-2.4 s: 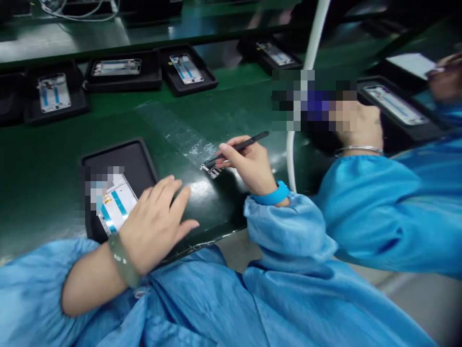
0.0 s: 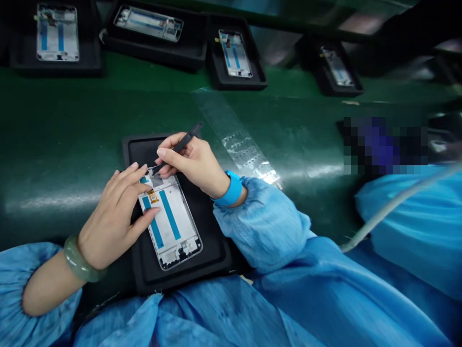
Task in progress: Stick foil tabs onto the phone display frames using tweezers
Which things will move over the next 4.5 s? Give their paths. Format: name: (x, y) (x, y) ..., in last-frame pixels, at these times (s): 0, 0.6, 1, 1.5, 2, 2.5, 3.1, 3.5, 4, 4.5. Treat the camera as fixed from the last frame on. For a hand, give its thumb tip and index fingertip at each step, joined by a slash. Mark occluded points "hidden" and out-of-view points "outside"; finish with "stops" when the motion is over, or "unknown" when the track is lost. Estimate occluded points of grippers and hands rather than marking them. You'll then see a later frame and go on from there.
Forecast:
black tweezers: (180, 146) (176, 148) (176, 148) (178, 150) (188, 139) (177, 150) (179, 152) (174, 164) (174, 167) (176, 168)
left hand: (155, 208)/(151, 189) (152, 209)/(146, 188) (151, 207)/(148, 185) (150, 205)/(152, 182) (152, 204)/(152, 181) (153, 205)/(151, 177) stops
right hand: (155, 149)/(160, 151) (154, 153)/(157, 156) (153, 152)/(157, 157) (151, 161)/(156, 157) (156, 146)/(160, 145) (152, 156)/(156, 152) (152, 157)/(152, 157) (148, 166)/(145, 164) (147, 171)/(143, 168) (148, 171)/(146, 167)

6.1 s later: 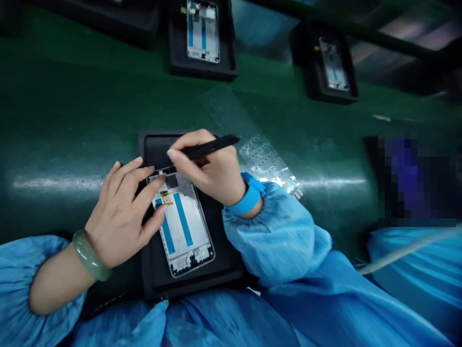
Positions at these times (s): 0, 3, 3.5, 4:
black tweezers: (202, 150) (363, 6) (277, 23) (208, 38)
black tray with phone display frame: (331, 65) outside outside outside
left hand: (161, 206)/(163, 179) (204, 53)/(193, 35) unknown
right hand: (175, 150)/(171, 151) (344, 4)/(322, 11) unknown

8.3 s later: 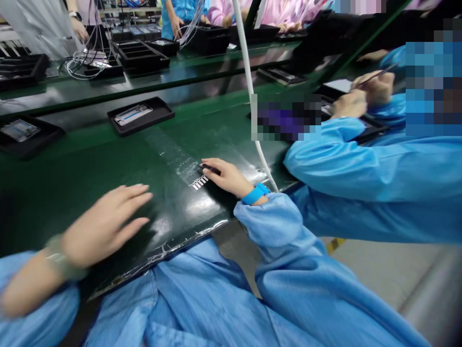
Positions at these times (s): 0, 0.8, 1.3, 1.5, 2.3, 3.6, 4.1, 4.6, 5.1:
black tweezers: (211, 170) (172, 186) (141, 180) (143, 182) (149, 186) (155, 181) (151, 185) (153, 182) (155, 182)
clear plastic sheet of foil tabs: (177, 159) (113, 190) (86, 212) (86, 214) (81, 216) stops
left hand: (144, 220)/(150, 198) (153, 203)/(148, 185) (141, 206)/(142, 190) (144, 206)/(144, 189) (148, 208)/(149, 192) (150, 212)/(150, 193) stops
right hand: (204, 171)/(199, 166) (168, 189)/(167, 186) (141, 182)/(140, 181) (145, 184)/(142, 183) (151, 187)/(144, 186) stops

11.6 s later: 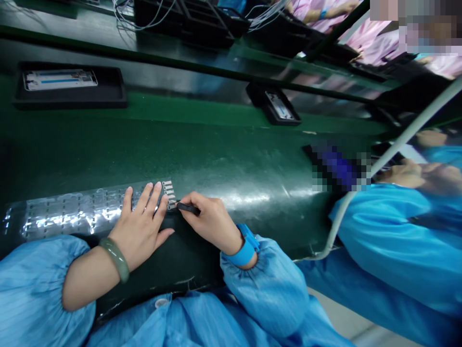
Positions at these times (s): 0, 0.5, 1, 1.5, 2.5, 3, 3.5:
black tweezers: (188, 207) (191, 203) (240, 181) (247, 172) (242, 169) (246, 163) hidden
clear plastic sheet of foil tabs: (89, 210) (89, 210) (105, 195) (176, 152) (186, 147) (186, 147) (223, 155)
left hand: (169, 223)/(167, 196) (169, 224)/(167, 197) (173, 223)/(174, 198) (205, 186)/(204, 187) (201, 182)/(213, 185) (206, 182)/(219, 185) (226, 191)/(239, 195)
right hand: (183, 207)/(179, 208) (181, 205)/(181, 207) (231, 169)/(215, 174) (234, 167)/(235, 171) (230, 164)/(234, 166) (233, 162)/(238, 162) unknown

